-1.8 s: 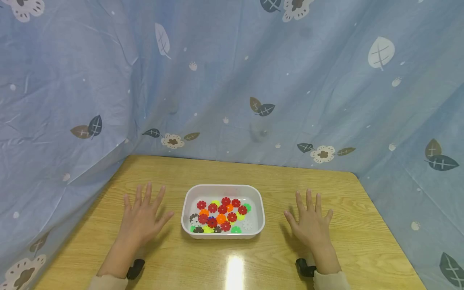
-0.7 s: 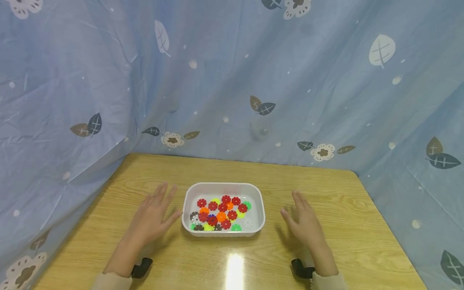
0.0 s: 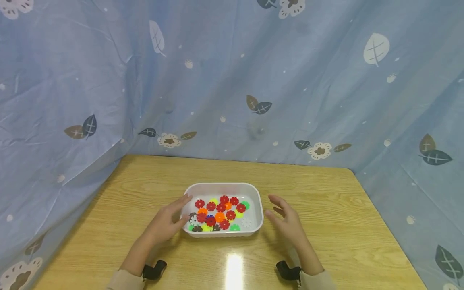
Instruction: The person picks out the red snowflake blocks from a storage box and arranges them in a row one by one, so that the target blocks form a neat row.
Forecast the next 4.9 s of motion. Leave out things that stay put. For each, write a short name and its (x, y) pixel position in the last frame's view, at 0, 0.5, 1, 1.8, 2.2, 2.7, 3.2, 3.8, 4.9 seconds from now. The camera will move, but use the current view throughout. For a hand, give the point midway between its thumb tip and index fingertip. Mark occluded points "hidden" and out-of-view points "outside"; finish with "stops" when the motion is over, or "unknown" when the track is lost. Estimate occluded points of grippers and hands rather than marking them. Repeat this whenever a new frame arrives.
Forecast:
red snowflake block: (231, 215) (231, 215) (231, 215) (231, 215) (231, 215) (231, 215) (230, 215) (230, 213) (229, 204)
right hand: (270, 205) (260, 204) (246, 201) (233, 197) (229, 205) (229, 211) (230, 216) (230, 217) (231, 203)

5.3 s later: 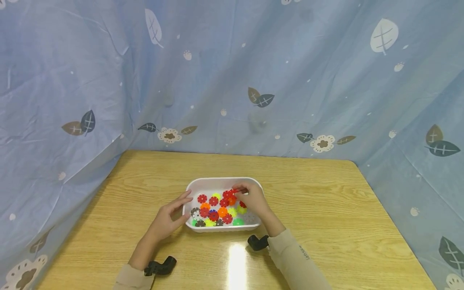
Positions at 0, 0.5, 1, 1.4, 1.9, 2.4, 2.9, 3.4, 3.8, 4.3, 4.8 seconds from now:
red snowflake block: (234, 193) (242, 189) (264, 187) (277, 191) (280, 197) (279, 200) stops
right hand: (235, 193) (245, 188) (268, 185) (281, 189) (284, 196) (283, 199) (283, 200) (283, 200) (283, 199) (282, 197) (275, 194)

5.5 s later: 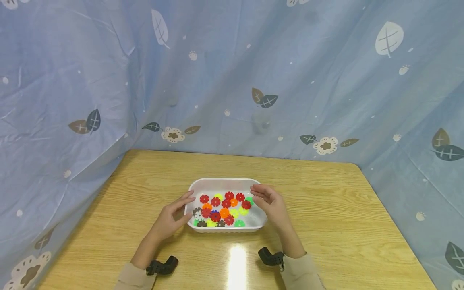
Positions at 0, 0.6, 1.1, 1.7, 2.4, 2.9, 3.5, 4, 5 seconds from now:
red snowflake block: (246, 205) (246, 205) (246, 205) (245, 203) (244, 204) (243, 204) (242, 199) (244, 193) (277, 197)
right hand: (254, 193) (245, 190) (244, 196) (246, 202) (248, 205) (246, 206) (241, 199) (245, 193) (282, 197)

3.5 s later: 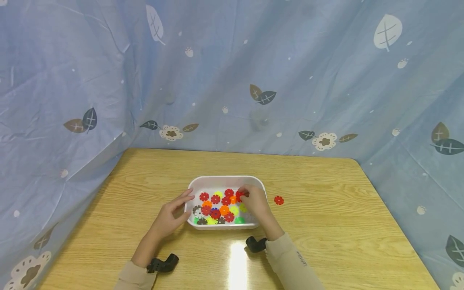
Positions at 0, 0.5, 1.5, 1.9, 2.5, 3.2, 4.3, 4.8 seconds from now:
red snowflake block: (241, 197) (243, 190) (276, 194) (285, 196) (289, 199) stops
right hand: (240, 197) (244, 190) (281, 193) (288, 195) (294, 198) (294, 200) (294, 194) (282, 191)

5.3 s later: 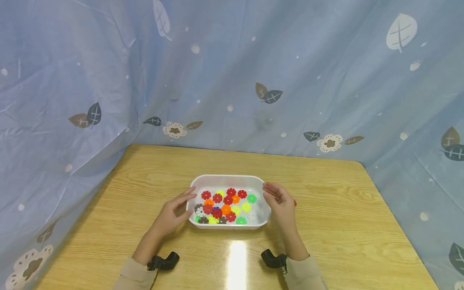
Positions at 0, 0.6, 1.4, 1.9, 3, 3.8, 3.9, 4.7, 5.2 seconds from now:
red snowflake block: (242, 194) (242, 194) (242, 194) (242, 194) (240, 194) (242, 191) (241, 191) (245, 182) (259, 183)
right hand: (267, 189) (247, 183) (245, 189) (244, 191) (243, 196) (242, 193) (241, 192) (248, 181) (262, 182)

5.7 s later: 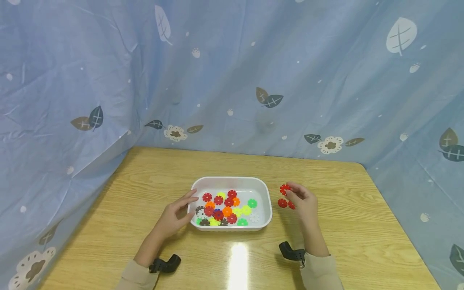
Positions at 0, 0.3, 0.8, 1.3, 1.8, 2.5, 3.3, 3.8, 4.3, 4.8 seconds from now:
red snowflake block: (285, 189) (299, 194) (305, 201) (304, 203) stops
right hand: (288, 188) (302, 193) (310, 199) (308, 201) (307, 202) (309, 201) (288, 195) (266, 195) (241, 196) (230, 203)

